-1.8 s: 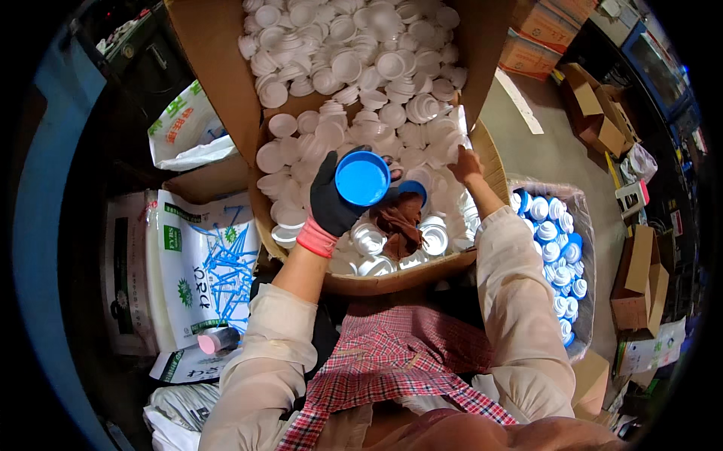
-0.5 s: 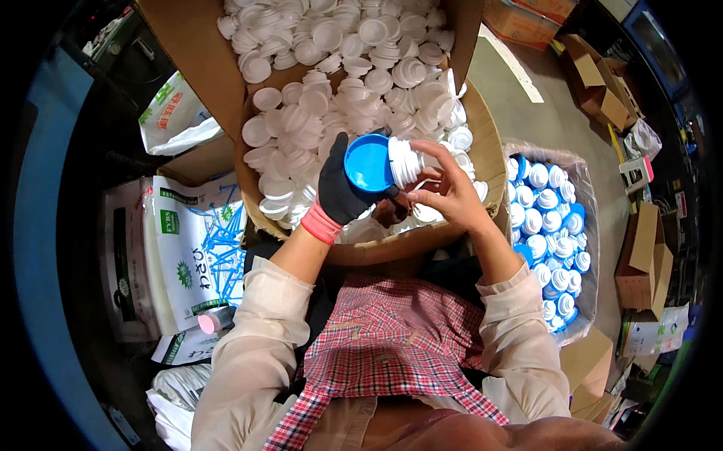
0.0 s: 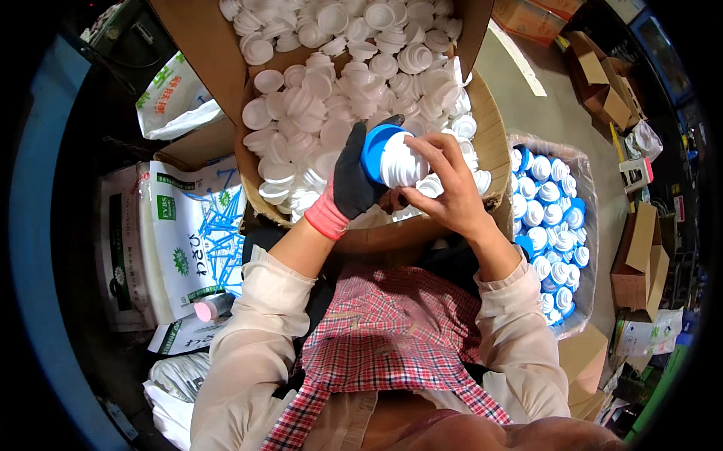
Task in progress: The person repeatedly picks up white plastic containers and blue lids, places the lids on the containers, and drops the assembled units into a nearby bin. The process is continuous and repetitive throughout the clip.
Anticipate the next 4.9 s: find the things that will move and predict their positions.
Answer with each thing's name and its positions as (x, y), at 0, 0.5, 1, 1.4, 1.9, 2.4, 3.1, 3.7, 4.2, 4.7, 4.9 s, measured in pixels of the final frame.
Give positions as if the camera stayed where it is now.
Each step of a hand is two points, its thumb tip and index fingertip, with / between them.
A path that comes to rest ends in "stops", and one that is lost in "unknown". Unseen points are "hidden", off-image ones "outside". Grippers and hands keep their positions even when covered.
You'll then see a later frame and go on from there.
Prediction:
blue plastic lid: (383, 153) (388, 155) (398, 150) (395, 149) (533, 294) hidden hidden hidden hidden hidden hidden
white ridged plastic container: (403, 160) (398, 159) (399, 157) (397, 156) (533, 294) hidden hidden hidden hidden hidden hidden
blue plastic lid: (407, 145) (407, 145) (407, 145) (407, 145) (407, 145) (407, 145) (382, 140) (363, 141) (374, 149) (364, 150) (356, 142)
white ridged plastic container: hidden hidden hidden hidden hidden hidden hidden hidden (420, 169) (403, 151) (408, 171)
brown cloth: (393, 202) (393, 202) (393, 202) (393, 202) (393, 202) (400, 185) (378, 202) stops
left hand: (355, 127)/(400, 124) (402, 172)/(396, 133) (395, 170)/(389, 137) (367, 164)/(363, 142) (379, 154)/(388, 149) (389, 168)/(390, 136) (348, 117)/(381, 118) (332, 106)/(387, 110) (348, 114)/(398, 123) (345, 124)/(377, 121) (334, 110)/(376, 119)
right hand: (410, 189)/(411, 141) (408, 188)/(404, 142) (409, 176)/(416, 135) (405, 176)/(416, 138) (533, 293)/(545, 284) (433, 165)/(430, 150) (401, 136)/(401, 139) (437, 161)/(431, 153) (447, 128)/(416, 143) (402, 174)/(403, 129) (422, 196)/(402, 160)

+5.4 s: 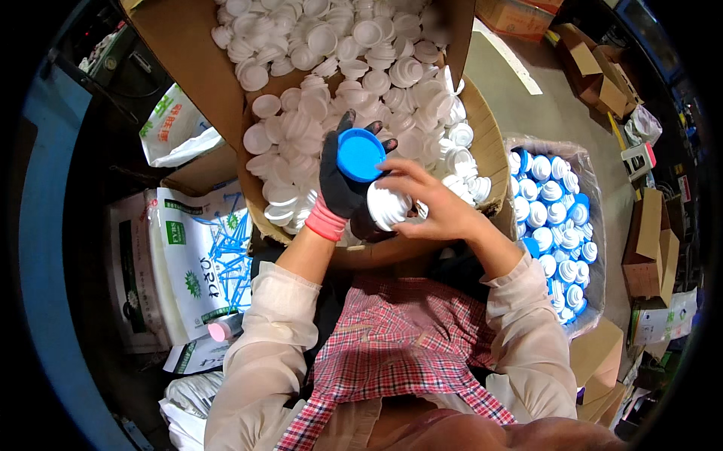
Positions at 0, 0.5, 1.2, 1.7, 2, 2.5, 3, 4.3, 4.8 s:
blue plastic lid: (360, 154) (378, 171) (376, 172) (396, 162) (399, 163) (393, 172) (495, 171) hidden hidden
white ridged plastic container: (389, 204) (389, 174) (383, 176) (397, 166) (398, 165) (392, 179) (494, 178) hidden hidden
blue plastic lid: (401, 186) (401, 186) (401, 186) (401, 186) (401, 186) (401, 186) (401, 186) (355, 160) (358, 163)
left hand: (326, 135)/(357, 114) (355, 143)/(396, 139) (380, 172)/(388, 146) (379, 179)/(381, 166) (382, 172)/(382, 162) (394, 183)/(381, 158) (384, 182)/(384, 151) (313, 137)/(359, 136) (326, 135)/(375, 133)
right hand: (405, 224)/(385, 182) (400, 199)/(391, 159) (395, 203)/(379, 166) (399, 187)/(406, 145) (399, 180)/(408, 142) (410, 168)/(402, 165) (513, 178)/(513, 170) (419, 150)/(416, 133) (438, 189)/(443, 184)

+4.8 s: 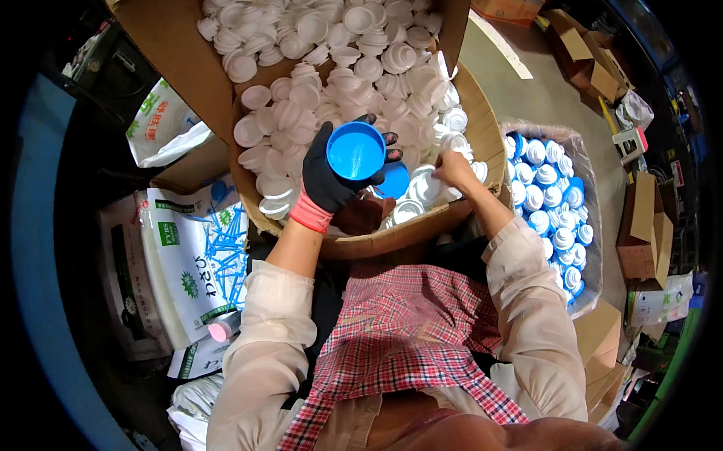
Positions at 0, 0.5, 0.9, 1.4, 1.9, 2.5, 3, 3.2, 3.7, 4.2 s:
blue plastic lid: (356, 151) (376, 160) (375, 154) (375, 157) (391, 153) (516, 168) (533, 270) (542, 223) hidden hidden
white ridged plastic container: hidden (420, 147) (389, 161) (383, 159) (393, 160) (517, 174) (532, 269) (542, 222) hidden hidden
blue plastic lid: (391, 179) (391, 179) (391, 179) (391, 179) (391, 179) (391, 179) (391, 179) (391, 179) (393, 183) (349, 146)
left hand: (322, 123)/(373, 119) (359, 140)/(387, 133) (397, 182)/(388, 133) (393, 193)/(376, 133) (387, 171)/(385, 140) (379, 154)/(381, 138) (379, 158)/(382, 152) (354, 142)/(361, 138) (359, 146)/(365, 148) (312, 124)/(369, 126)
right hand: (435, 174)/(439, 169) (428, 171)/(426, 139) (399, 188)/(395, 146) (397, 184)/(385, 147) (405, 174)/(401, 138) (518, 179)/(529, 163) (529, 271)/(543, 262) (536, 231)/(546, 219) (398, 184)/(401, 169) (427, 162)/(425, 154)

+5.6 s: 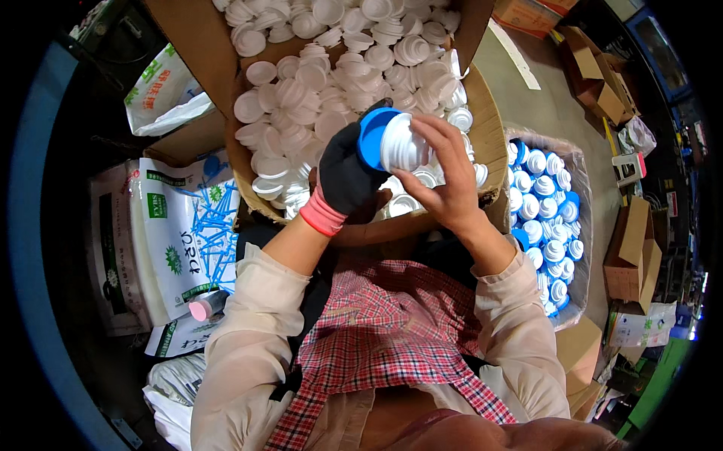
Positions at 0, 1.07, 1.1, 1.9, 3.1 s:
blue plastic lid: (381, 139) (404, 139) (403, 140) (424, 160) hidden
white ridged plastic container: (403, 143) (403, 149) (402, 150) (416, 164) hidden
left hand: (388, 153)/(392, 119) (383, 166)/(383, 132) (379, 164)/(380, 133) (401, 182)/(403, 158) (365, 134)/(369, 126)
right hand: (403, 172)/(416, 125) (416, 153)/(415, 131) (416, 153)/(415, 132) (440, 160)/(430, 160) (470, 188)/(470, 180)

